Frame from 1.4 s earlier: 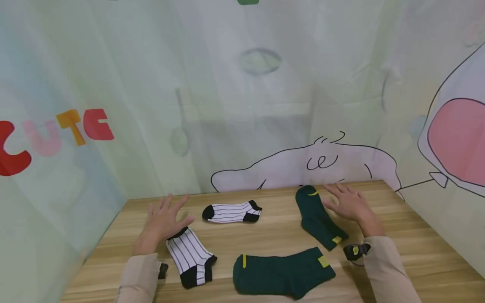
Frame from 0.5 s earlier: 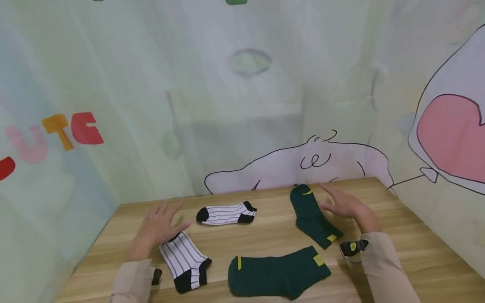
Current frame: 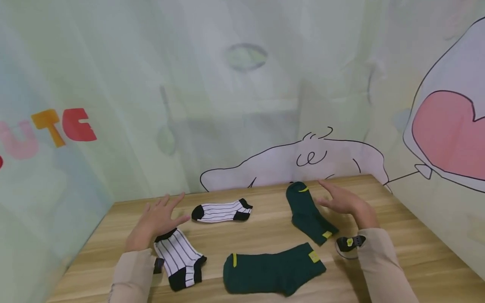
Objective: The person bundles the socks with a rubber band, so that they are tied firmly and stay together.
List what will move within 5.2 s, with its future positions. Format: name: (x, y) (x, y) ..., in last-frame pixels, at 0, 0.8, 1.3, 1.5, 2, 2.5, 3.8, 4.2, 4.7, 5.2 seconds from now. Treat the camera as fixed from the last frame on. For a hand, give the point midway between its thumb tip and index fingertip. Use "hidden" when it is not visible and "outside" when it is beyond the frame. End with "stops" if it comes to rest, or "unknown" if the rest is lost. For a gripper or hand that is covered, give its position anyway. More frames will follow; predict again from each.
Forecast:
left hand: (180, 204) (196, 205) (206, 204) (208, 203) (210, 206) (216, 209) (218, 211) (216, 210) (210, 223) (215, 225)
right hand: (306, 189) (308, 190) (307, 197) (307, 201) (307, 206) (306, 210) (301, 213) (300, 209) (297, 207) (298, 204)

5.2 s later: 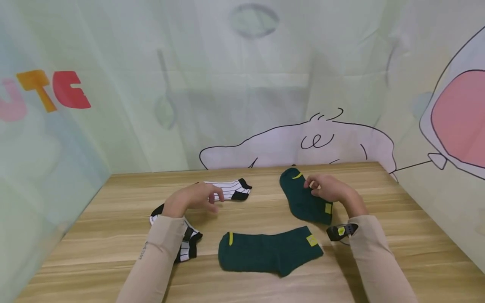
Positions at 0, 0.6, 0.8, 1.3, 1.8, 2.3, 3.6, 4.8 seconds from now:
dark green sock with yellow marks: (303, 199) (301, 201) (302, 202) (302, 202) (303, 202) (304, 204) (296, 213) (281, 209)
left hand: (212, 206) (226, 210) (232, 209) (241, 198) (248, 196) (256, 198) (260, 193) (233, 186)
right hand: (299, 190) (295, 188) (295, 189) (294, 188) (293, 186) (288, 186) (279, 192) (287, 197)

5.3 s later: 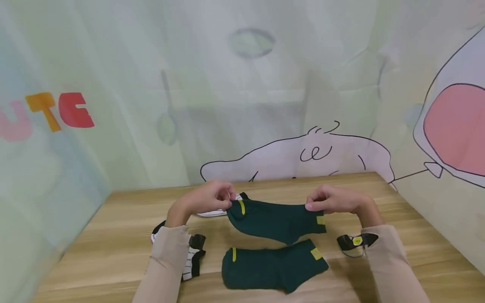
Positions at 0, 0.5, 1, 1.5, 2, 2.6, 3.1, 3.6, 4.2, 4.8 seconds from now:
dark green sock with yellow marks: (276, 221) (268, 218) (270, 220) (275, 229) (276, 238) (276, 247) (274, 255) (275, 258) (275, 260) (276, 262)
left hand: (222, 202) (218, 203) (216, 208) (219, 216) (217, 226) (216, 236) (217, 239) (219, 244) stops
right hand: (300, 210) (299, 206) (300, 207) (300, 211) (298, 219) (297, 227) (296, 234) (294, 239) stops

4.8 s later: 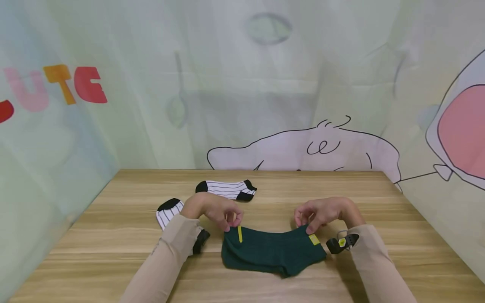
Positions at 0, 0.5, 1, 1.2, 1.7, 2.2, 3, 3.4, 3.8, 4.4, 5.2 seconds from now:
dark green sock with yellow marks: (274, 249) (275, 249) (274, 249) (274, 249) (274, 249) (274, 249) (274, 249) (274, 249) (274, 249) (273, 249) (262, 230)
dark green sock with yellow marks: (270, 269) (270, 269) (270, 269) (270, 269) (270, 269) (270, 269) (270, 269) (270, 269) (270, 269) (270, 268) (259, 248)
left hand: (222, 227) (222, 228) (220, 228) (220, 228) (220, 226) (221, 224) (223, 216) (218, 211) (223, 219) (226, 231) (219, 214)
right hand: (294, 229) (295, 229) (295, 230) (296, 230) (291, 225) (283, 219) (274, 206) (274, 209) (281, 226) (287, 234) (273, 211)

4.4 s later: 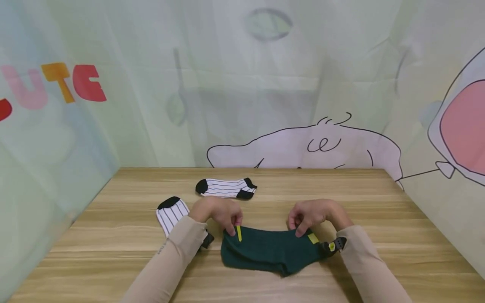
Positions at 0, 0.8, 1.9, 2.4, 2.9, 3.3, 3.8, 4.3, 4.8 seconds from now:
dark green sock with yellow marks: (273, 247) (262, 229) (258, 230) stops
dark green sock with yellow marks: (268, 267) (259, 246) (254, 246) stops
left hand: (226, 229) (218, 212) (214, 205) (205, 198) (200, 195) (196, 192) (192, 191) (193, 193) (197, 198)
right hand: (287, 232) (273, 210) (274, 202) (273, 194) (260, 184) (251, 179) (245, 186) (243, 192) (245, 192)

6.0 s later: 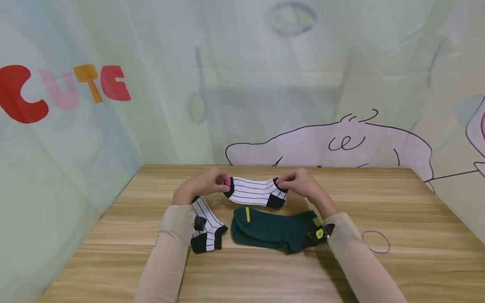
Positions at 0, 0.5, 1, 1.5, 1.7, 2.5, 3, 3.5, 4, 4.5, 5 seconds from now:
white striped sock with black toe and heel: (255, 192) (261, 184) (267, 186) (275, 188) (275, 187) (278, 202) (278, 208) (281, 213) (282, 218) (285, 219) (286, 220)
left hand: (221, 188) (224, 183) (229, 178) (233, 184) (236, 182) (241, 186) (241, 192) (242, 198) (246, 199) (248, 200) (250, 204)
right hand: (269, 183) (278, 175) (283, 180) (294, 187) (295, 186) (293, 195) (297, 204) (301, 210) (303, 215) (305, 215) (307, 217)

